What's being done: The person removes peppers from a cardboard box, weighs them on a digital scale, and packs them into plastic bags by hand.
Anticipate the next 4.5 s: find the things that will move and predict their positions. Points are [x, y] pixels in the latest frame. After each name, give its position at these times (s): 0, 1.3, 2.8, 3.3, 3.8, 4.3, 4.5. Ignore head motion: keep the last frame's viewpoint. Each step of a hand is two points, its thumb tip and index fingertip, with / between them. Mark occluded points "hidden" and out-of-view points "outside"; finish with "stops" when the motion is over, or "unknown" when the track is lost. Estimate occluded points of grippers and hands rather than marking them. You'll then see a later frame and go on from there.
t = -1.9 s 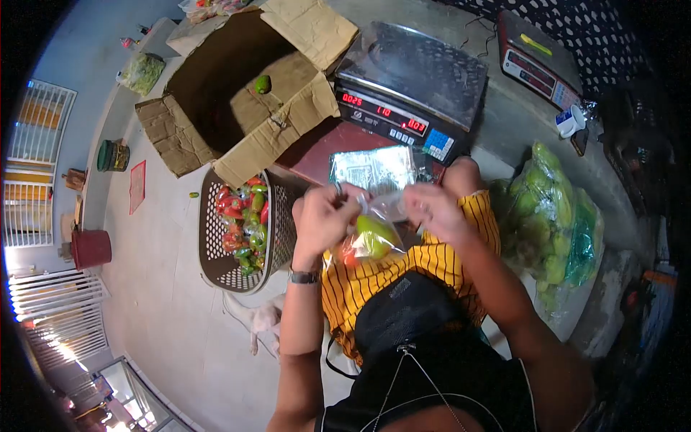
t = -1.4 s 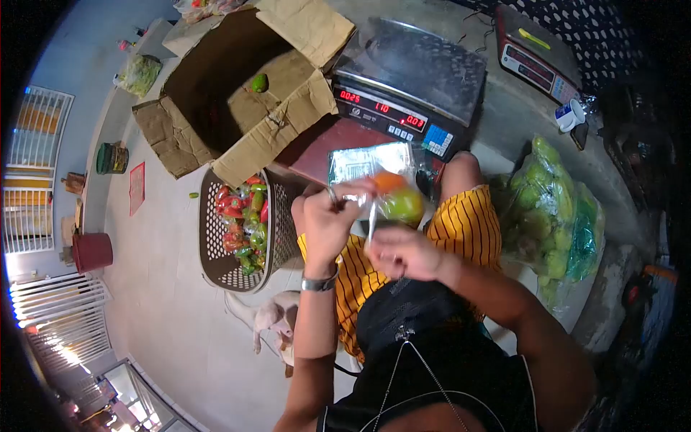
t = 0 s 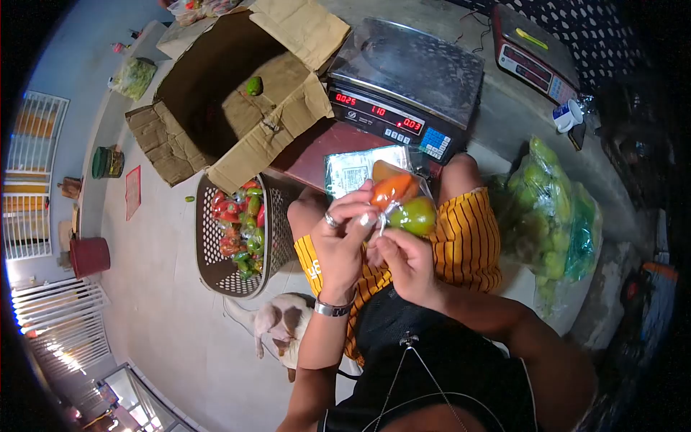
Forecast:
clear bag of orange and green peppers: [401, 201] [379, 243] [384, 187] stops
left hand: [372, 215]/[373, 211] [375, 233]/[380, 228] [382, 205]/[384, 200] [374, 195]/[375, 193] [380, 203]/[382, 198] [382, 203]/[385, 201] [385, 206]/[387, 203]
right hand: [381, 242]/[372, 235] [391, 222]/[386, 214] [391, 201]/[396, 198] [386, 204]/[388, 196] [392, 206]/[394, 198] [388, 202]/[397, 199] [393, 206]/[400, 201]

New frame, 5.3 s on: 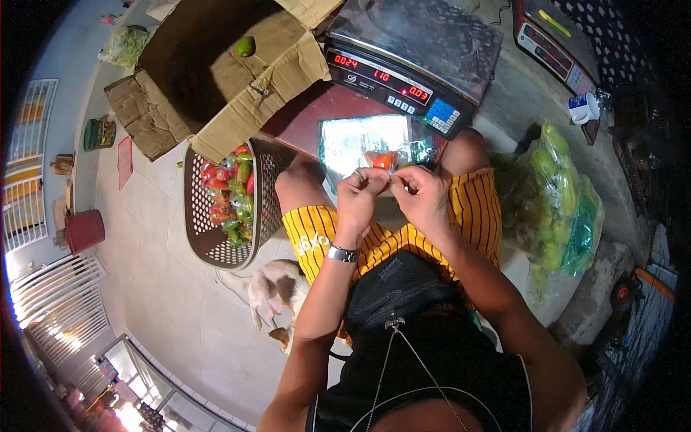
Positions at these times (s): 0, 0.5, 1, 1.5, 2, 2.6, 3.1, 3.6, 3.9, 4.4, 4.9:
clear bag of orange and green peppers: [382, 162] [384, 160] [384, 157] [384, 154] [377, 198] [212, 172] hidden hidden hidden hidden hidden
pack of clear plastic bags: [367, 140] [367, 140] [367, 140] [367, 140] [367, 140] [367, 140] [367, 140] [368, 146] [367, 153] [369, 155] [379, 155]
left hand: [382, 177]/[385, 175] [384, 179]/[385, 177] [389, 167]/[391, 170] [385, 167]/[387, 169] [372, 184]/[375, 177] [217, 166]/[214, 155] [282, 159]/[275, 166] [383, 163]/[372, 164] [340, 163]/[324, 152] stops
right hand: [395, 179]/[397, 176] [394, 178]/[399, 173] [393, 170]/[400, 167] [398, 167]/[397, 156] [372, 167]/[376, 162] [356, 166]/[359, 167] [392, 175]/[396, 173] [434, 150]/[437, 146] [402, 163]/[403, 150] [397, 176]/[403, 155] [441, 144]/[441, 140]

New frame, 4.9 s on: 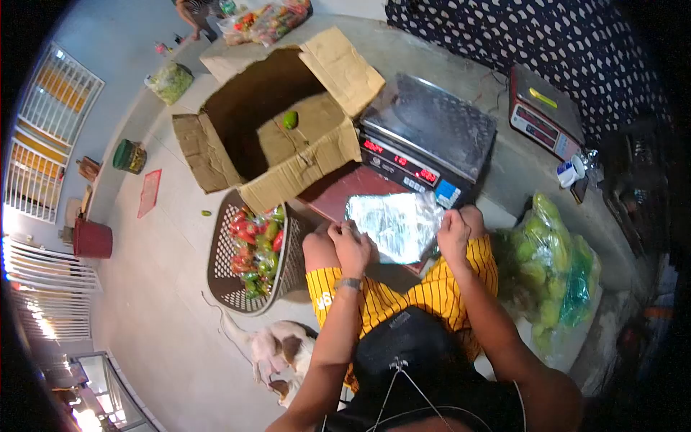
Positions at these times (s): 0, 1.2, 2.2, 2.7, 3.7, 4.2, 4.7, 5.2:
pack of clear plastic bags: [394, 226] [388, 223] [385, 230] [390, 228] [392, 220] [391, 221] [380, 215] [417, 234]
single clear plastic bag: [430, 216] [435, 219] [453, 220] [323, 192] [502, 244] [477, 245] [441, 242] [401, 239]
left hand: [363, 234]/[349, 222] [397, 229]/[394, 232] [427, 202]/[423, 187] [310, 177]/[297, 160] [411, 234]/[412, 230] [427, 219]/[428, 217] [431, 220]/[432, 217] [408, 219]/[408, 200]
right hand: [445, 217]/[445, 214] [454, 219]/[454, 218] [477, 189]/[469, 187] [437, 236]/[450, 222] [503, 226]/[502, 228] [478, 224]/[471, 220] [392, 221]/[387, 215] [412, 235]/[414, 222]

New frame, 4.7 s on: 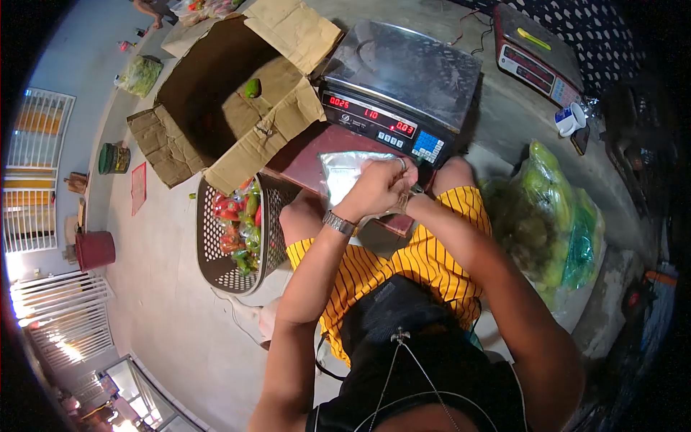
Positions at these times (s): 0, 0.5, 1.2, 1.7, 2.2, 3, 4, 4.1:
pack of clear plastic bags: [351, 178] [396, 194] [393, 195] [361, 219] stops
single clear plastic bag: [424, 203] [377, 202] [360, 230] [328, 251] [319, 226] [295, 221] [313, 223] [312, 222]
left hand: [407, 180]/[408, 176] [378, 183]/[376, 161] [359, 197]/[361, 179] [328, 227]/[312, 201] [310, 196]/[307, 195] [268, 200]/[240, 168] [312, 191]/[303, 195] [313, 191]/[303, 195]
right hand: [369, 182]/[363, 176] [392, 195]/[394, 181] [446, 196]/[447, 170] [363, 190]/[370, 192] [364, 200]/[362, 191] [332, 181]/[334, 177] [332, 175]/[337, 164] [334, 173]/[343, 162]

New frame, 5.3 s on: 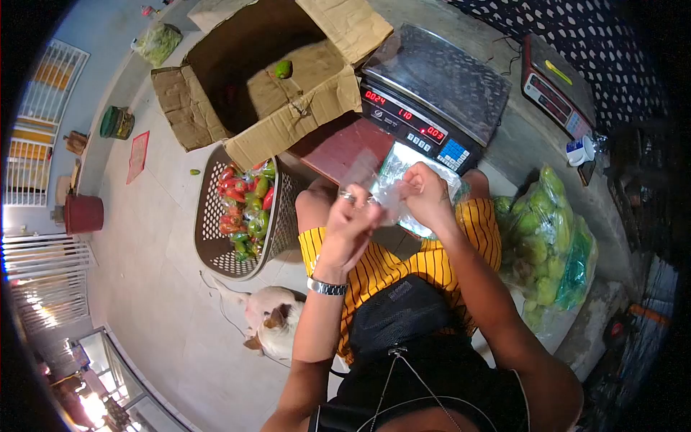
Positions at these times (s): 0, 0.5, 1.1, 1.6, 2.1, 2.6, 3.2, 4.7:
single clear plastic bag: [369, 181] [386, 190] [364, 180] [330, 168] [333, 171] [335, 174] [342, 176] [345, 173]
handful of green, orange and red peppers: [283, 69] [283, 69] [283, 69] [291, 60] [302, 49] [315, 37] [443, 80] [440, 82]
left hand: [377, 208]/[359, 207] [382, 205]/[367, 195] [345, 188]/[347, 173] [333, 184]/[321, 162] [322, 187]/[317, 175] [333, 188]/[330, 174] [342, 190]/[341, 172] [348, 187]/[342, 170]
right hand: [401, 184]/[405, 182] [414, 176]/[419, 165] [378, 165]/[381, 150] [268, 81]/[273, 71] [229, 101]/[229, 89] [292, 61]/[294, 34] [428, 94]/[439, 64] [429, 85]/[436, 71]

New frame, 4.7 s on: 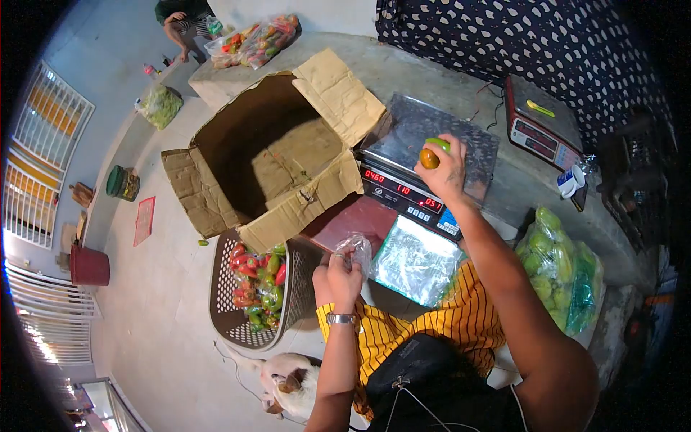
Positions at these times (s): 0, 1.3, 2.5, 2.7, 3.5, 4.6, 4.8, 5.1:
single clear plastic bag: [353, 253] [378, 248] [379, 266] [355, 319] [390, 310] [432, 315] [394, 259] [384, 252]
handful of green, orange and red peppers: [433, 153] [393, 255] [392, 300] [391, 305] [388, 322] [436, 317] [395, 249] [382, 246]
left hand: [357, 265]/[351, 250] [378, 257]/[369, 240] [412, 312]/[410, 288] [393, 312]/[393, 290] [387, 304]/[386, 308] [414, 302]/[415, 297] [385, 261]/[382, 258] [381, 264]/[372, 258]
right hand: [423, 161]/[428, 147] [400, 274]/[407, 264] [386, 282]/[382, 274] [375, 314]/[367, 299] [413, 298]/[420, 297] [408, 305]/[398, 308] [418, 285]/[411, 302] [421, 271]/[415, 284]

